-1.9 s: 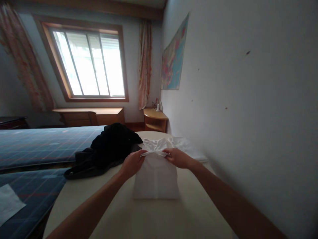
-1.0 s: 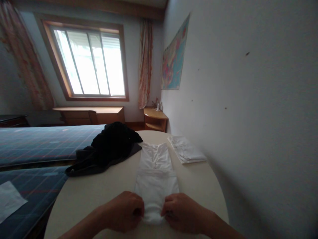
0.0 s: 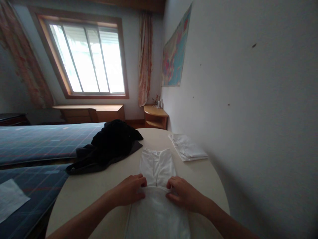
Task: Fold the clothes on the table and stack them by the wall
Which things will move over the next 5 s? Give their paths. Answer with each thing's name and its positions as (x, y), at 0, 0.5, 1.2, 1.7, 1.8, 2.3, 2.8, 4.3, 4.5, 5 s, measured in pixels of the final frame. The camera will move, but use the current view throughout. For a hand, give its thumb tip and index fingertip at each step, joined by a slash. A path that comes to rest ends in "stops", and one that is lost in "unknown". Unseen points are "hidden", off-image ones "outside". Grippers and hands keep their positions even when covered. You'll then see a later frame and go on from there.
white garment: (158, 197) (158, 191) (156, 182) (156, 183) (157, 182) (155, 181) (156, 193) (155, 187) (156, 194) (154, 203)
left hand: (141, 195)/(145, 190) (145, 168)/(146, 169) (146, 149)/(148, 145) (153, 160)/(153, 152) (152, 159)/(153, 151) (150, 165)/(153, 158) (149, 165)/(150, 157) (141, 166)/(140, 162) (137, 190)/(139, 184) (123, 224)/(136, 222)
right hand: (170, 197)/(168, 191) (169, 171)/(168, 169) (166, 150)/(163, 147) (156, 161)/(157, 153) (157, 160)/(157, 153) (149, 208)/(147, 178) (157, 177)/(156, 162) (171, 163)/(168, 160) (178, 182)/(172, 179) (183, 223)/(175, 218)

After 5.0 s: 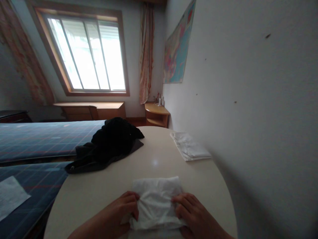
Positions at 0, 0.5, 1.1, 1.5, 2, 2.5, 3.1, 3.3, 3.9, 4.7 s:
white garment: (156, 204) (157, 209) (157, 202) (156, 176) (159, 177) (165, 181) (180, 144) (187, 140) (190, 143) (191, 144)
left hand: (124, 227)/(137, 225) (143, 233)/(143, 238) (153, 211)/(157, 186) (154, 179)/(155, 162) (151, 177)/(152, 162) (144, 166)/(144, 157) (146, 170)/(144, 160) (146, 170)/(144, 160) (147, 170)/(144, 161) (140, 164)/(140, 156)
right hand: (186, 226)/(177, 220) (173, 232)/(177, 223) (154, 226)/(154, 185) (152, 185)/(155, 162) (153, 161)/(155, 160) (160, 166)/(160, 164) (177, 132)/(179, 131) (184, 126)/(187, 125) (192, 136)/(194, 134) (162, 157)/(165, 151)

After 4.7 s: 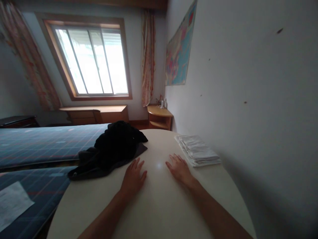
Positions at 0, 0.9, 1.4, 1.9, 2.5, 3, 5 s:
black T-shirt with pink lettering: (118, 141) (118, 141) (150, 150) (153, 156) (154, 168) (155, 183) (155, 204)
left hand: (144, 170)/(143, 161) (132, 141)/(129, 132) (154, 177)/(162, 177) (141, 170)/(148, 160) (152, 177)/(153, 161) (155, 185)/(154, 181) (152, 177)/(154, 164)
right hand: (167, 163)/(170, 156) (167, 170)/(168, 162) (163, 176)/(162, 162) (173, 170)/(171, 165) (171, 166)/(178, 171) (177, 164)/(177, 163) outside

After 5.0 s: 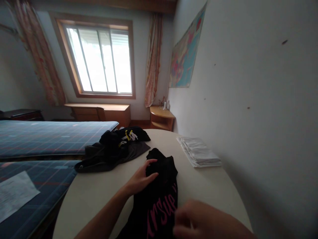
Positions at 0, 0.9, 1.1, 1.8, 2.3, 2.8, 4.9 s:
black T-shirt with pink lettering: (158, 198) (158, 197) (157, 199) (151, 186) (151, 192) (149, 192) (145, 193)
left hand: (156, 173)/(157, 161) (130, 151)/(129, 147) (140, 164)/(133, 154) (126, 137)/(126, 133) (123, 164)/(124, 149) (133, 173)/(128, 170) unknown
right hand: (179, 234)/outside (189, 157)/(190, 156) (189, 159)/(183, 158) (188, 157)/(195, 147) (196, 160)/(195, 156) (184, 166)/(189, 155) (196, 186)/(197, 189)

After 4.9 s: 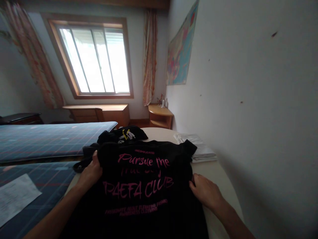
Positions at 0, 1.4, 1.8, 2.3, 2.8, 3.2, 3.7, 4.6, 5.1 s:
black T-shirt with pink lettering: (142, 189) (143, 190) (143, 191) (145, 188) (146, 184) (145, 178) stops
right hand: (191, 181)/(193, 184) (190, 207)/(186, 209) outside (173, 159)/(171, 160) (169, 141)/(167, 140) (167, 135)/(167, 135) (166, 141)/(166, 137) (195, 122)/(197, 123) (185, 126)/(187, 125)

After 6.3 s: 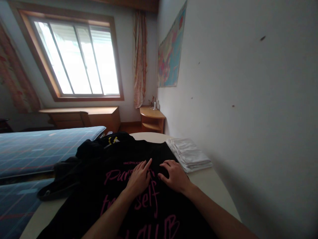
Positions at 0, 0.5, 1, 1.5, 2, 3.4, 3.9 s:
black T-shirt with pink lettering: (134, 198) (134, 198) (134, 200) (133, 200) (133, 202) (128, 203) (127, 202)
left hand: (148, 172)/(152, 160) (149, 171)/(151, 161) (153, 176)/(155, 165) (153, 176)/(156, 166) (150, 170)/(151, 158) (139, 161)/(145, 151) (142, 159)/(147, 154)
right hand: (159, 174)/(160, 168) (161, 177)/(161, 166) (172, 174)/(170, 170) (185, 175)/(189, 177) (166, 172)/(166, 172) (161, 215)/(157, 193) (164, 196)/(161, 196)

